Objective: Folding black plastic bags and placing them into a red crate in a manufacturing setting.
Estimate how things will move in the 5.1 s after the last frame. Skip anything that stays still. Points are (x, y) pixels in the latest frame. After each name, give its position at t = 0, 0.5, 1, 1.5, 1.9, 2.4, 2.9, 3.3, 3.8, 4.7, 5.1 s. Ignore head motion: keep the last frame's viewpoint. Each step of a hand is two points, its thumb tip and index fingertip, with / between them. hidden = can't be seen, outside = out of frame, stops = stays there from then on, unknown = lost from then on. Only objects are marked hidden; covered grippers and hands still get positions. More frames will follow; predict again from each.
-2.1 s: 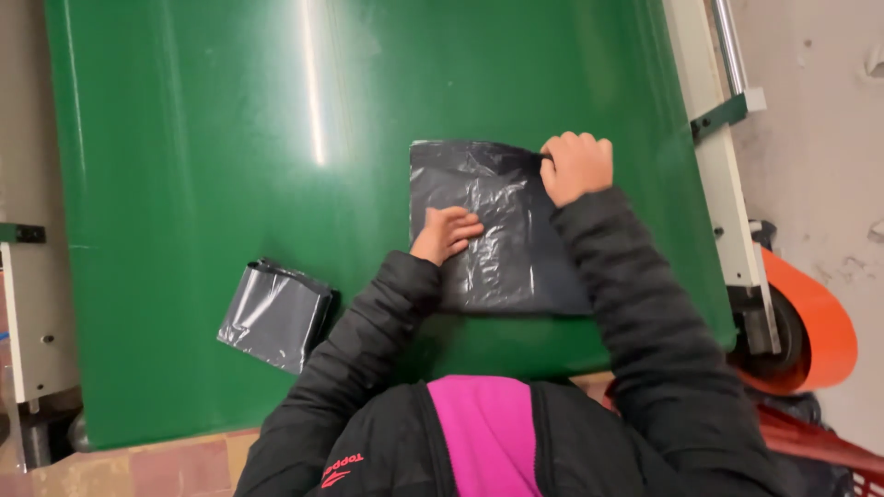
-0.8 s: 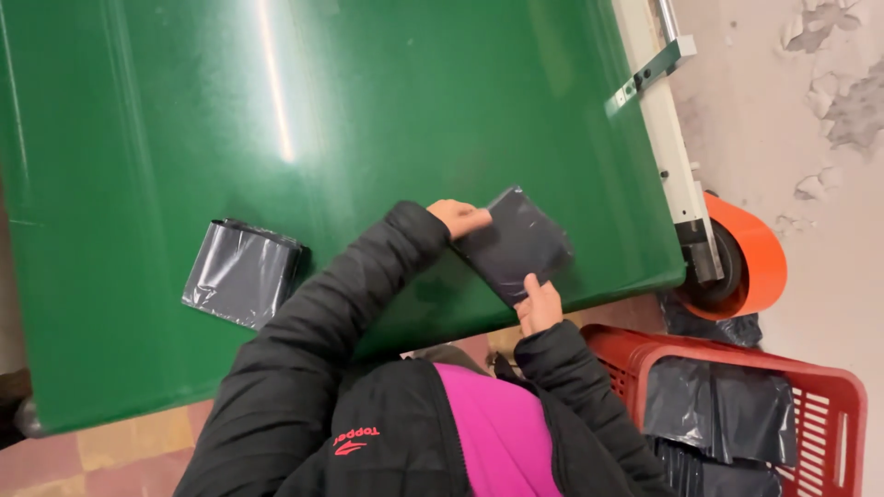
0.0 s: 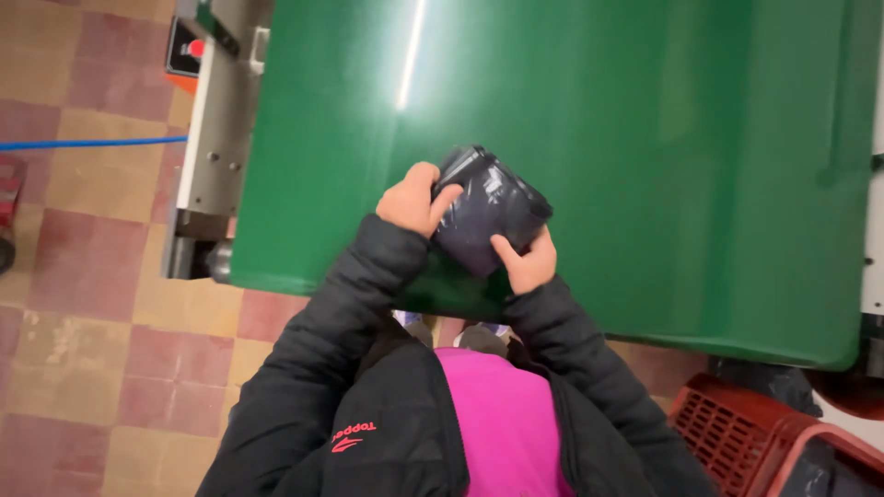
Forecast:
black plastic bag: (490, 211) (468, 219) (734, 350) outside (791, 449) (824, 461) hidden hidden hidden hidden hidden
folded black plastic bag: (456, 166) (466, 223) (594, 304) hidden hidden hidden hidden hidden hidden hidden hidden
black plastic bag: hidden hidden hidden hidden hidden (453, 190) (453, 190) (453, 190) (438, 212) (412, 172) (411, 173)
left hand: (466, 191)/(444, 178) (452, 202)/(425, 186) (606, 297)/(645, 289) (791, 488)/(849, 492) (737, 474)/(769, 464) (633, 415)/(648, 398) (435, 324)/(437, 283) (349, 277)/(346, 274) (354, 321)/(351, 315) (350, 148)/(343, 128) (400, 172)/(393, 145)
right hand: (500, 238)/(522, 214) (474, 239)/(516, 206) (629, 330)/(721, 285) outside (759, 466)/(761, 464) (745, 402)/(777, 393) (843, 443)/(843, 437) (528, 341)/(528, 328) (512, 324)/(495, 312) (493, 123)/(508, 105) (475, 125)/(480, 106)

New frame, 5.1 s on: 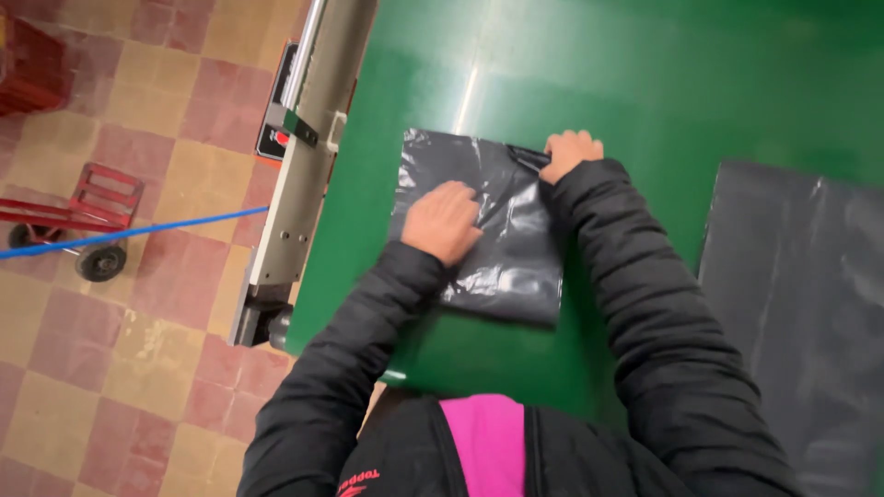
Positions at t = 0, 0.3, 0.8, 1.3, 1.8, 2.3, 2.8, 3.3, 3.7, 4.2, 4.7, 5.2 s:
black plastic bag: (483, 228) (471, 235) (497, 307) (531, 348) (515, 347) (499, 333) stops
black plastic bag: (801, 318) (801, 318) (801, 318) (801, 318) (801, 318) (801, 318) (750, 372) (717, 306) (745, 302) (767, 310) (757, 307) (740, 319)
left hand: (472, 227)/(468, 202) (426, 196)/(459, 192) (422, 295)/(408, 253) (480, 368)/(475, 358) (480, 315)/(460, 305) (639, 490)/(676, 494) outside/(725, 487) (660, 234)/(635, 235) (733, 268)/(716, 246) (649, 240)/(672, 241) (669, 344)/(671, 336) (734, 298)/(697, 298)
right hand: (545, 171)/(551, 152) (537, 206)/(537, 200) (544, 331)/(543, 327) (479, 381)/(470, 362) (537, 355)/(520, 344) (655, 459)/(651, 450) outside/(862, 482) (836, 271)/(874, 258) (823, 245)/(849, 233) (877, 377)/(883, 367) (740, 379)/(759, 344) (754, 352)/(737, 335)

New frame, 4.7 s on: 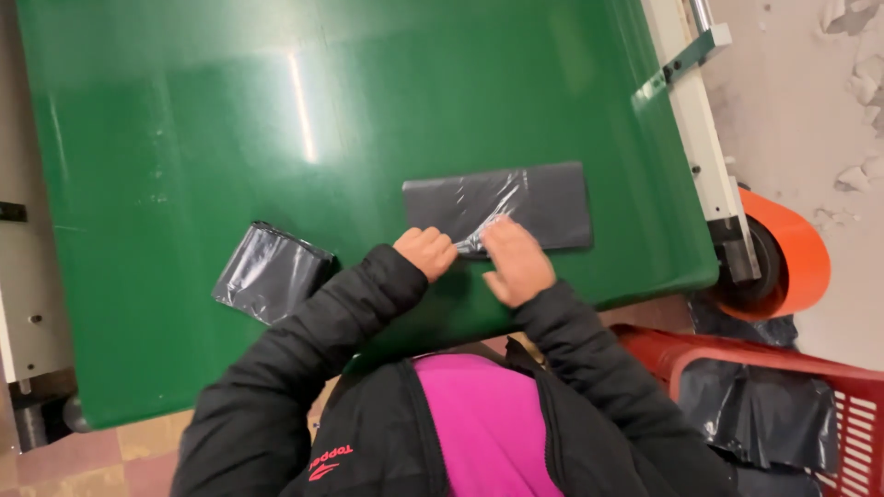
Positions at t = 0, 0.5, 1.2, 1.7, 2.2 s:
black plastic bag: (272, 273) (272, 273) (272, 273) (301, 194) (395, 297)
black plastic bag: (497, 210) (511, 229) (385, 242) (331, 237) (396, 288)
left hand: (448, 267)/(446, 259) (481, 209)/(468, 221) (338, 236)/(321, 222) (300, 215)/(277, 194) (386, 288)/(402, 267)
right hand: (492, 273)/(486, 236) (532, 254)/(521, 245) (404, 255)/(415, 227) (341, 234)/(361, 207) (407, 316)/(451, 263)

